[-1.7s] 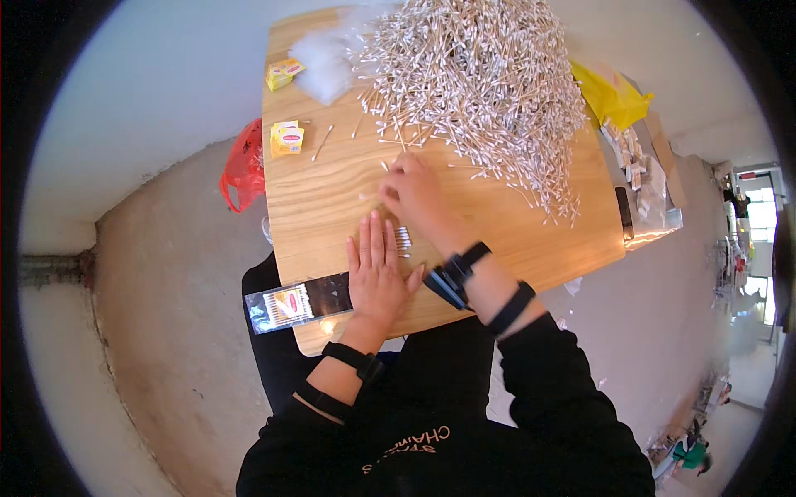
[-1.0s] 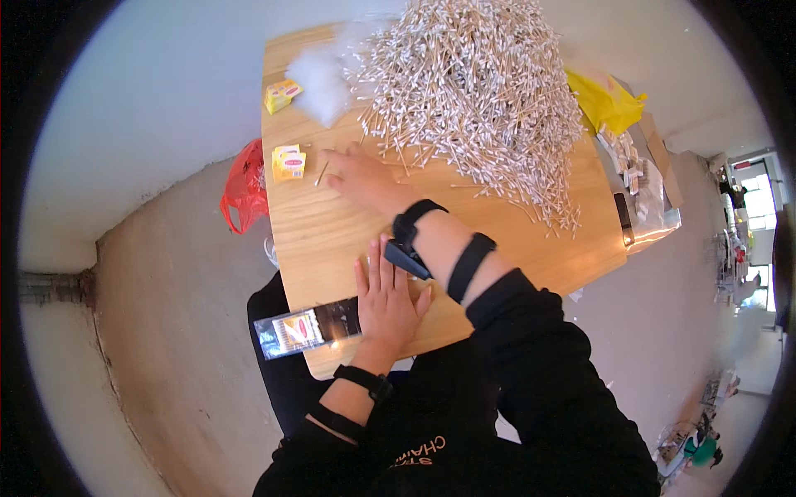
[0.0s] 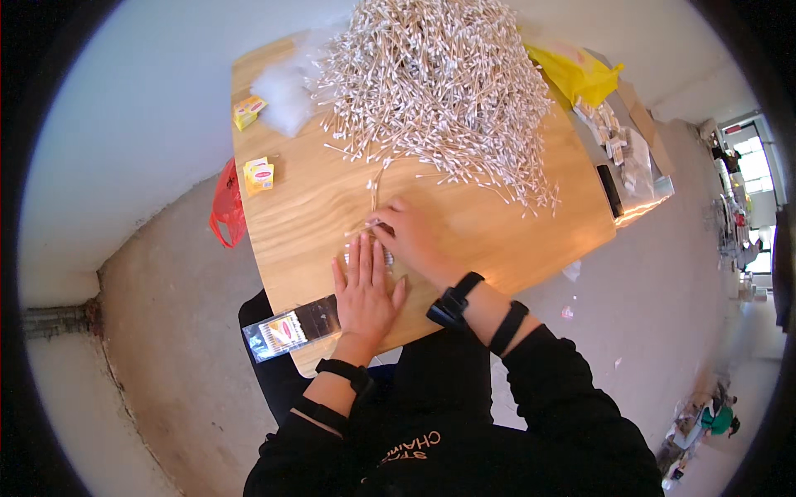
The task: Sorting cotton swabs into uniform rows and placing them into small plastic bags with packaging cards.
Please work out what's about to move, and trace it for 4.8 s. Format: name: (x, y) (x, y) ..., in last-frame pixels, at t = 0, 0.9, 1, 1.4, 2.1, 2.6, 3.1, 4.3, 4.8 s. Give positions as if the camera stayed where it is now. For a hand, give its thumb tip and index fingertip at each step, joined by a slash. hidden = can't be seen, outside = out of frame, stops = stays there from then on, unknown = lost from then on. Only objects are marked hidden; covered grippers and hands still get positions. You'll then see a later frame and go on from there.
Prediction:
row of aligned cotton swabs: (372, 252) (370, 254) (372, 253) (368, 251) (375, 268) (374, 267) (373, 269) (383, 275) (386, 273)
left hand: (401, 281)/(374, 241) (399, 277)/(375, 238) (400, 277)/(376, 239) (401, 277)/(373, 238) (413, 297)/(375, 242) unknown
right hand: (376, 227)/(374, 218) (365, 208)/(359, 202) (370, 202)/(366, 197) (382, 229)/(383, 224) (424, 244)/(419, 234) (405, 259)/(404, 250) (401, 249)/(404, 248) (427, 233)/(406, 219) (418, 246)/(404, 227)

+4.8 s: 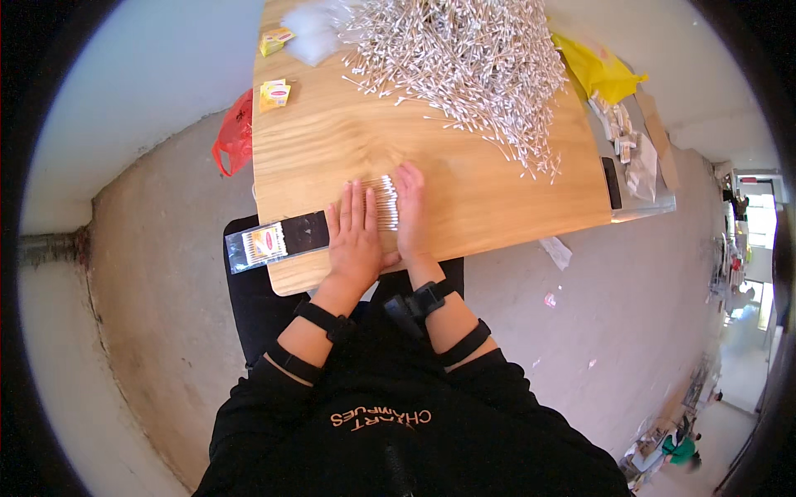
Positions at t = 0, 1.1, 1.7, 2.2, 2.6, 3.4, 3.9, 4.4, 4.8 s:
row of aligned cotton swabs: (376, 205) (375, 214) (375, 212) (370, 214) (368, 212) (364, 214) stops
left hand: (395, 249)/(367, 188) (406, 262)/(379, 194) (395, 256)/(377, 183) (386, 255)/(356, 188) (385, 242)/(357, 187) (393, 258)/(351, 195) (392, 275)/(365, 206) (389, 271)/(352, 203) (387, 273)/(353, 206)
right hand: (411, 181)/(401, 165) (422, 184)/(417, 177) (435, 182)/(424, 170) (396, 180)/(387, 164) (412, 177)/(391, 163) (395, 173)/(382, 159) (404, 194)/(395, 175) (385, 190)/(391, 179) (372, 205)/(375, 200)

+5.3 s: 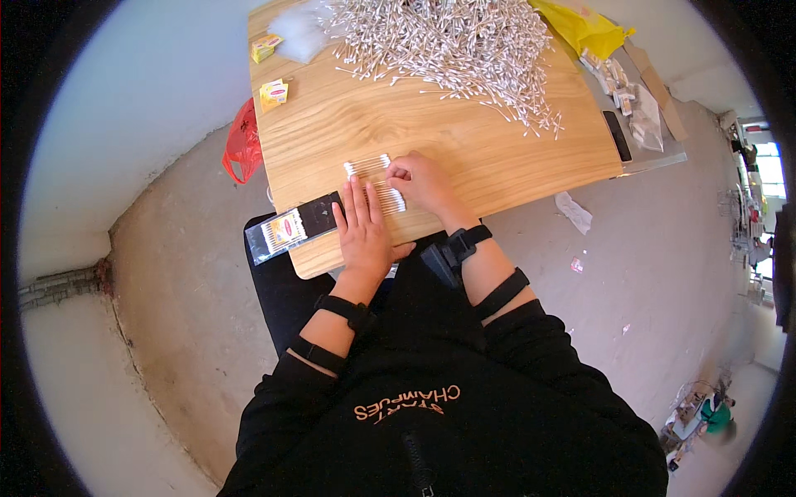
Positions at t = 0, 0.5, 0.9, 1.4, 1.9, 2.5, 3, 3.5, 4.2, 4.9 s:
clear plastic bag with packaging card: (277, 235) (277, 235) (277, 235) (277, 235) (277, 235) (290, 230) (290, 232) (293, 229) (284, 233) (276, 237)
row of aligned cotton swabs: (377, 190) (378, 203) (351, 207) (332, 211) (325, 214) (323, 216) (308, 224) (302, 227) (293, 230) hidden
left hand: (409, 246)/(366, 183) (406, 251)/(370, 187) (374, 242)/(339, 192) (372, 243)/(321, 196) (314, 230)/(266, 207) (271, 217)/(282, 220) (272, 218)/(282, 220) (270, 217)/(281, 221) (271, 217)/(282, 224) (325, 204)/(285, 174)
right hand: (388, 179)/(390, 177) (402, 173)/(389, 162) (357, 183)/(352, 170) (357, 174)/(353, 150) (330, 181)/(324, 163) (332, 182)/(321, 164) (318, 192)/(304, 170) (322, 191)/(318, 165) (297, 198)/(301, 184) (441, 160)/(449, 147)

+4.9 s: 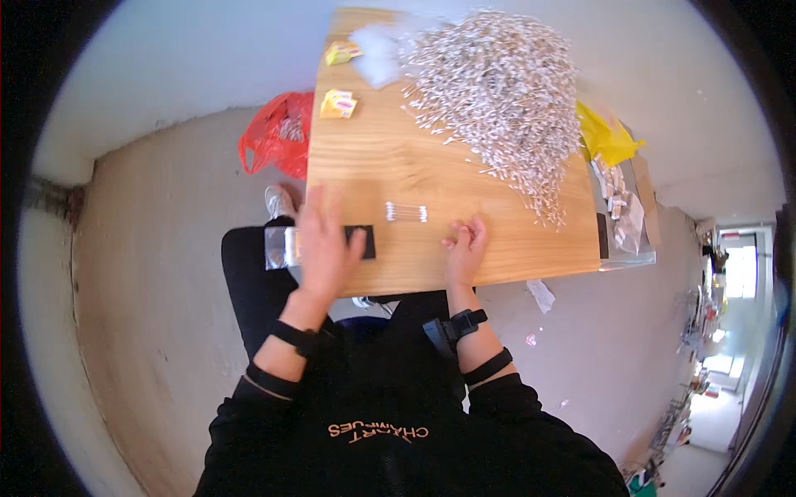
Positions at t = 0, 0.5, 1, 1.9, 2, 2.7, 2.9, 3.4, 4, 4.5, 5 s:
handful of loose cotton swabs: hidden (500, 163) (440, 176) (440, 194) (440, 195) (435, 200) (437, 208) (443, 205) (431, 229) (442, 217) (428, 229)
left hand: (356, 232)/(333, 189) (438, 256)/(435, 215) (446, 238)/(443, 189) (438, 253)/(444, 214) (438, 254)/(443, 214) (433, 248)/(430, 206) (438, 275)/(442, 230) (442, 239)/(440, 191) (435, 272)/(441, 229) (439, 255)/(439, 193) (428, 265)/(421, 207)
right hand: (462, 225)/(471, 215) (486, 165)/(508, 157) (448, 203)/(455, 184) (448, 200)/(465, 175) (439, 205)/(452, 179) (466, 186)/(483, 174) (476, 188)/(486, 176) (447, 231)/(447, 211) (464, 192)/(471, 178) (457, 221)/(462, 207) (465, 212)/(486, 199)

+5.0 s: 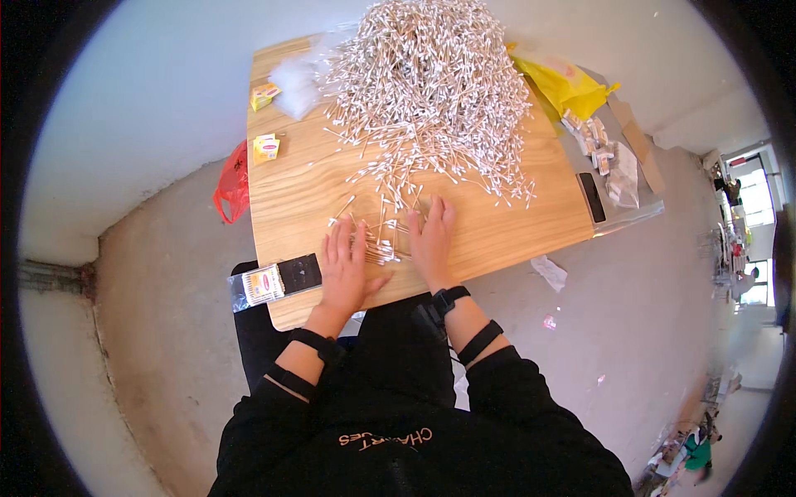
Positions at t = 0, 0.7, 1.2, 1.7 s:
left hand: (387, 276)/(359, 223) (384, 254)/(361, 213) (389, 250)/(368, 210) (391, 257)/(370, 218)
right hand: (413, 214)/(432, 194) (381, 208)/(383, 190) (371, 205)/(371, 195) (367, 205)/(374, 198)

